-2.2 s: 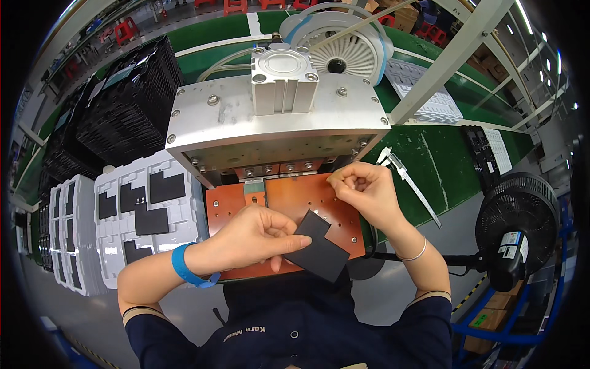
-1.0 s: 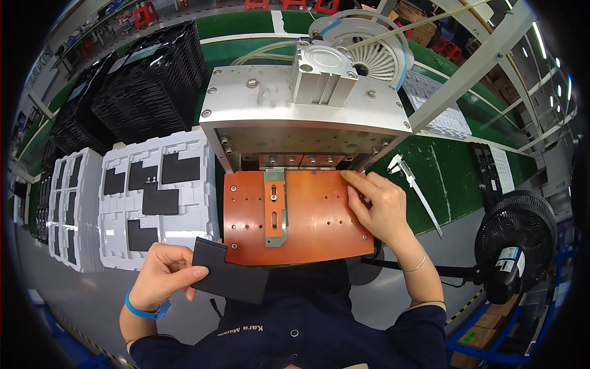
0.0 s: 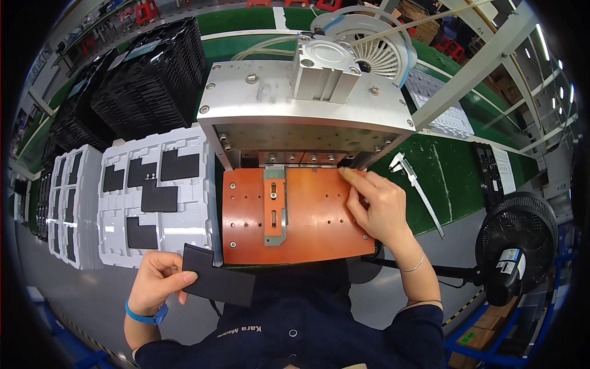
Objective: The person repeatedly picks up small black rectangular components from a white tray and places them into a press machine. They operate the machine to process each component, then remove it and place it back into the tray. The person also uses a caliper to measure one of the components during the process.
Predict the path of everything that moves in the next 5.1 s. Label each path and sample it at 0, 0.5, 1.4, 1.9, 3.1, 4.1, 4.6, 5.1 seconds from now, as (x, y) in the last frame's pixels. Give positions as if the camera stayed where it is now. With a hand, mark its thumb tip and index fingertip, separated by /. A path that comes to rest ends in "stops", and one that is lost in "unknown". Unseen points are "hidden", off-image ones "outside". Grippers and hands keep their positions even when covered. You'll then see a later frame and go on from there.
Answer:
black L-shaped component: (217, 278) (126, 232) (118, 232) (112, 234) stops
black L-shaped component: (159, 197) (159, 197) (152, 192) (317, 215) (306, 226) (310, 198) (314, 207) (310, 213)
left hand: (193, 275)/(191, 281) (104, 228)/(110, 241) (131, 242)/(124, 225) (123, 235)/(117, 215) (282, 285)/(299, 244) (281, 264)/(293, 224) (279, 262)/(294, 226) (277, 266)/(293, 230)
right hand: (354, 190)/(346, 174) (348, 190)/(352, 181) (171, 196)/(171, 174) (335, 217)/(334, 198) (312, 217)/(298, 199) (317, 225)/(326, 207) (316, 229)/(327, 212) (315, 233)/(330, 215)

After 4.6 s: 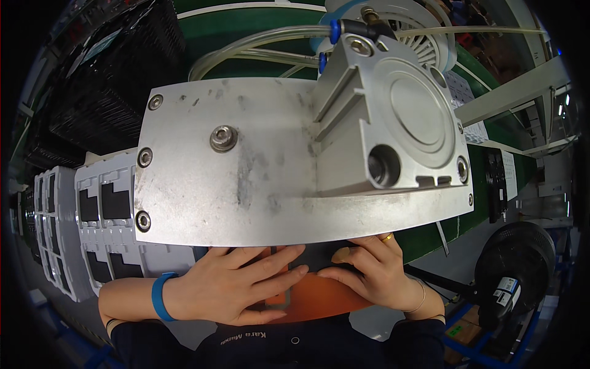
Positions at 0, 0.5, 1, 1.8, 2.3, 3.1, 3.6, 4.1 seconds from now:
black L-shaped component: (323, 256) (317, 261) (315, 243) (366, 256) (290, 297) (285, 324) (254, 337) (143, 300)
left hand: (282, 312)/(298, 273) (279, 315)/(297, 277) (278, 305)/(298, 272) (350, 262)/(320, 282) (267, 296)/(269, 294) (265, 328)/(245, 339) (234, 339)/(220, 345) (126, 307)/(128, 302)
right hand: (322, 273)/(337, 259) (322, 277)/(341, 262) (325, 270)/(335, 255) (379, 252)/(394, 241) (371, 247)/(371, 235) (274, 297)/(274, 293) (271, 288)/(275, 286) (285, 297)/(291, 294)

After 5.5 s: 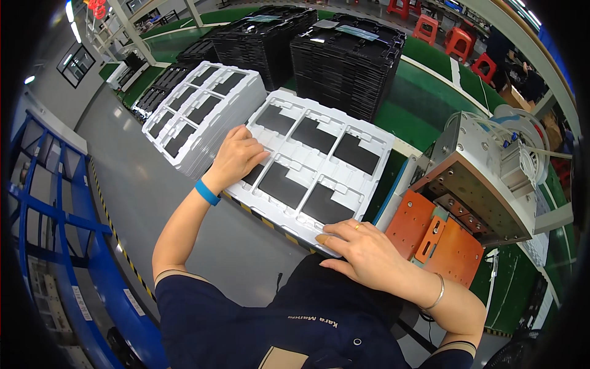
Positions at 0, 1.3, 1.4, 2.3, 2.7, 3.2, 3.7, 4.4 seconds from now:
black L-shaped component: (251, 172) (420, 256) (422, 255) (412, 243) (342, 222) (330, 238) (243, 162) (238, 163)
left hand: (265, 155)/(257, 155) (390, 247)/(407, 248) (391, 244)/(407, 245) (381, 234)/(395, 232) (325, 225)/(324, 217) (310, 233)/(307, 229) (229, 157)/(224, 150) (229, 149)/(224, 151)
right hand: (326, 265)/(323, 240) (429, 264)/(446, 254) (422, 273)/(436, 274) (404, 280)/(406, 283) (390, 263)/(404, 236) (389, 211)/(390, 211) (365, 241)/(366, 238) (359, 257)/(361, 253)

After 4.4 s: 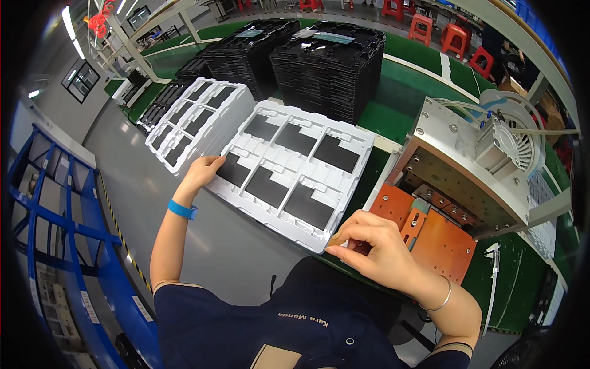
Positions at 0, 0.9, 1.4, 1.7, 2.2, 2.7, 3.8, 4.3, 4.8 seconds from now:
black L-shaped component: (232, 171) (186, 174) (159, 135) stops
black L-shaped component: (309, 207) (280, 193) (177, 148) stops
white plastic tray: (288, 168) (239, 157) (187, 117) (192, 118) stops
black L-shaped component: hidden (335, 156) (335, 156) (335, 156) (329, 154) (333, 150) (424, 254) (421, 253) (429, 248)
black L-shaped component: hidden hidden (257, 129) (257, 129) (257, 129) (272, 130) (299, 167) stops
left hand: (223, 158)/(220, 160) (185, 128)/(192, 130) (148, 140)/(152, 139) (166, 143)/(149, 137) (195, 155)/(189, 137) (287, 118)/(283, 119) (368, 304)/(408, 274) (366, 307)/(401, 279) (366, 305)/(405, 266)
right hand: (333, 251)/(335, 247) (333, 257)/(335, 252) (331, 257)/(333, 253) (330, 259)/(331, 251) (339, 177)/(343, 159) (336, 164)/(347, 145) (424, 258)/(426, 239) (422, 259)/(424, 236) (414, 280)/(430, 260)

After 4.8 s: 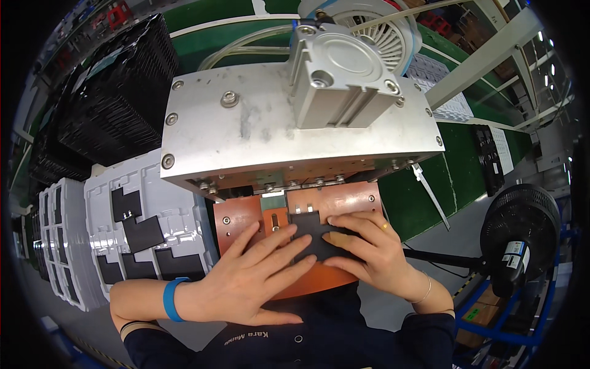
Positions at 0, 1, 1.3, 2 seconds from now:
black L-shaped component: (318, 238) (318, 223) (317, 230) (322, 232)
left hand: (299, 322)/(308, 261) (299, 298)/(303, 246) (299, 301)/(303, 250) (290, 266)/(291, 223)
right hand: (330, 262)/(331, 237) (324, 250)/(330, 226) (325, 252)/(332, 229) (338, 245)/(347, 219)

